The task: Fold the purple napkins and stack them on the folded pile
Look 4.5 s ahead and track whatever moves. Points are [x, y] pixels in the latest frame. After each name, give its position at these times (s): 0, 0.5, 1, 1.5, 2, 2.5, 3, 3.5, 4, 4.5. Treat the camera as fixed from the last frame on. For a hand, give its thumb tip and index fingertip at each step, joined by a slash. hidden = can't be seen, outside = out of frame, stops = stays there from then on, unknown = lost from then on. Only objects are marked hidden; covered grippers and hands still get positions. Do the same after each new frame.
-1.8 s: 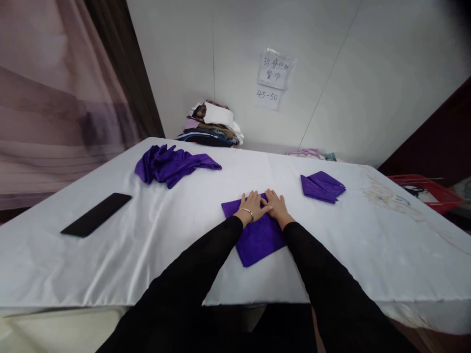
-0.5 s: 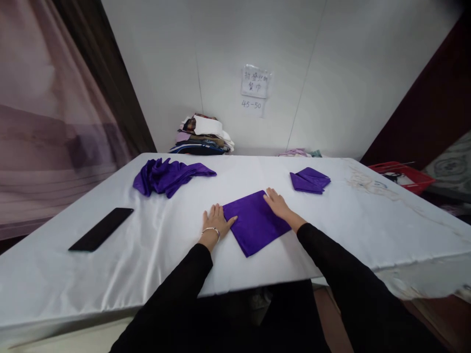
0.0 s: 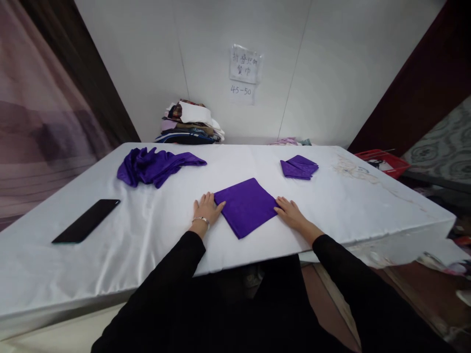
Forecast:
purple napkin: [246, 206] [249, 203] [249, 205] [247, 203] [238, 203] [241, 209] [256, 220] [244, 214] [243, 211] [242, 211]
left hand: [224, 201]/[213, 193] [243, 235]/[246, 226] [233, 241]/[246, 227] [231, 228]/[242, 224] [214, 215]/[217, 212] [213, 227]/[218, 224] [222, 244]/[233, 237] [228, 245]/[227, 243] [223, 238]/[221, 243] [222, 238]/[220, 245]
right hand: [275, 208]/[274, 200] [292, 205]/[288, 201] [288, 213]/[285, 205] [289, 215]/[281, 201] [268, 221]/[261, 204] [265, 224]/[259, 222] [283, 228]/[274, 228] [251, 201]/[253, 203] [244, 199]/[244, 198] [243, 199]/[242, 191]

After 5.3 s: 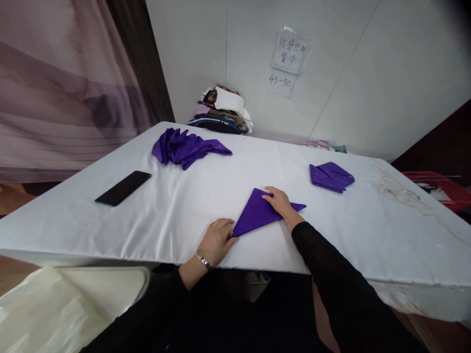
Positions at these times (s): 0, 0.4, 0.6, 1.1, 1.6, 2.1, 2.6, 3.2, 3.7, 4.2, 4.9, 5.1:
purple napkin: [261, 211] [260, 211] [260, 211] [263, 209] [267, 209] [268, 207] [270, 207] [268, 208] [268, 207] [266, 209] [260, 212] [262, 210]
left hand: [235, 237]/[232, 240] [228, 238]/[230, 240] [229, 238]/[230, 241] [265, 223]/[264, 214] [275, 224]/[265, 204] [274, 225]/[262, 205] [274, 225]/[264, 205] [273, 225]/[263, 205] [273, 226]/[264, 205] [270, 231]/[262, 208] [248, 255]/[245, 225] [268, 244]/[264, 215]
right hand: [264, 196]/[264, 188] [263, 196]/[264, 188] [264, 195]/[264, 188] [264, 195]/[264, 188] [264, 193]/[264, 187] [274, 189]/[272, 187] [294, 189]/[293, 191] [269, 199]/[270, 190] [277, 196]/[278, 185] [254, 210]/[253, 195] stops

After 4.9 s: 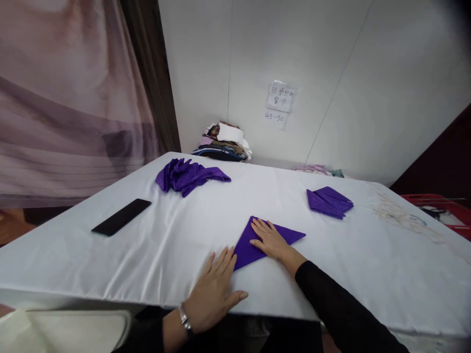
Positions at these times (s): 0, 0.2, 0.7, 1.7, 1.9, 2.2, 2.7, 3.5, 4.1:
left hand: [244, 294]/[242, 256] [267, 280]/[262, 245] [247, 292]/[246, 259] [256, 281]/[251, 249] [270, 264]/[262, 235] [263, 265]/[258, 237] [263, 264]/[257, 237] [252, 274]/[248, 249] unknown

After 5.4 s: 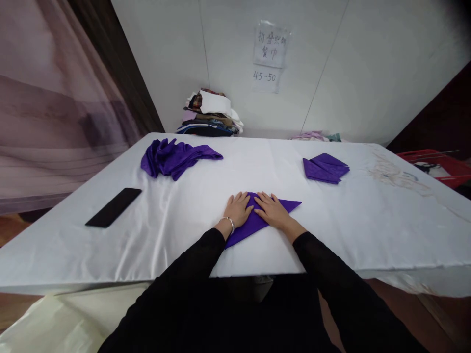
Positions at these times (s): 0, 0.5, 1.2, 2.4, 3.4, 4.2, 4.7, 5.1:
purple napkin: [254, 217] [254, 217] [254, 212] [242, 210] [245, 214] [245, 201] stops
left hand: [252, 206]/[251, 197] [258, 209]/[255, 196] [254, 202]/[254, 198] [225, 200]/[225, 198] [223, 212]/[234, 213] [232, 212]/[228, 221] [228, 207]/[228, 205] [225, 208]/[226, 211]
right hand: [255, 210]/[253, 198] [254, 210]/[252, 197] [296, 199]/[298, 190] [250, 240]/[241, 223] [257, 234]/[251, 232] [253, 188]/[250, 186] [249, 185]/[249, 182] [247, 185]/[249, 183]

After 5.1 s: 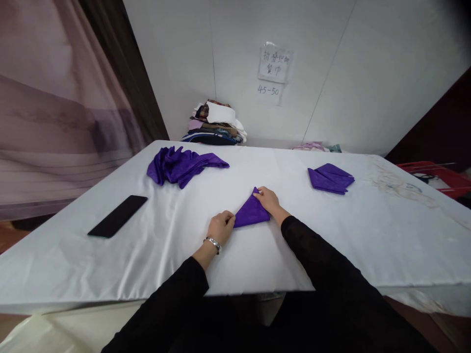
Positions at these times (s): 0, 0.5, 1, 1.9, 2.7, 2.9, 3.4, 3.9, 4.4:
left hand: [233, 217]/[235, 221] [233, 220]/[235, 224] [233, 220]/[235, 224] [231, 221]/[233, 224] [227, 226]/[229, 230] [226, 228]/[228, 233] [226, 228]/[227, 229] [229, 225]/[228, 227] [263, 214]/[258, 202]

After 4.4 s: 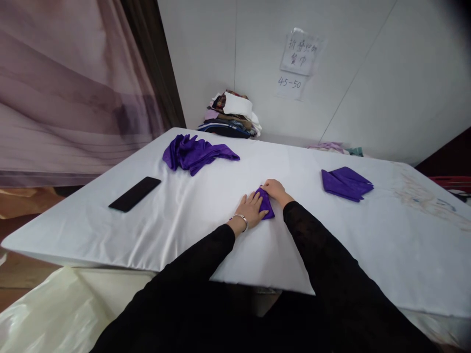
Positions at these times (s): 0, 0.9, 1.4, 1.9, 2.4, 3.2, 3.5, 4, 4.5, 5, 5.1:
purple napkin: [262, 206] [259, 212] [262, 212] [259, 212] [254, 211] [260, 212] [260, 210] stops
left hand: [268, 211]/[264, 198] [266, 212]/[265, 197] [267, 212]/[265, 196] [266, 219]/[257, 200] [249, 234]/[241, 213] [268, 219]/[256, 197] stops
right hand: [261, 187]/[264, 190] [252, 192]/[251, 187] stops

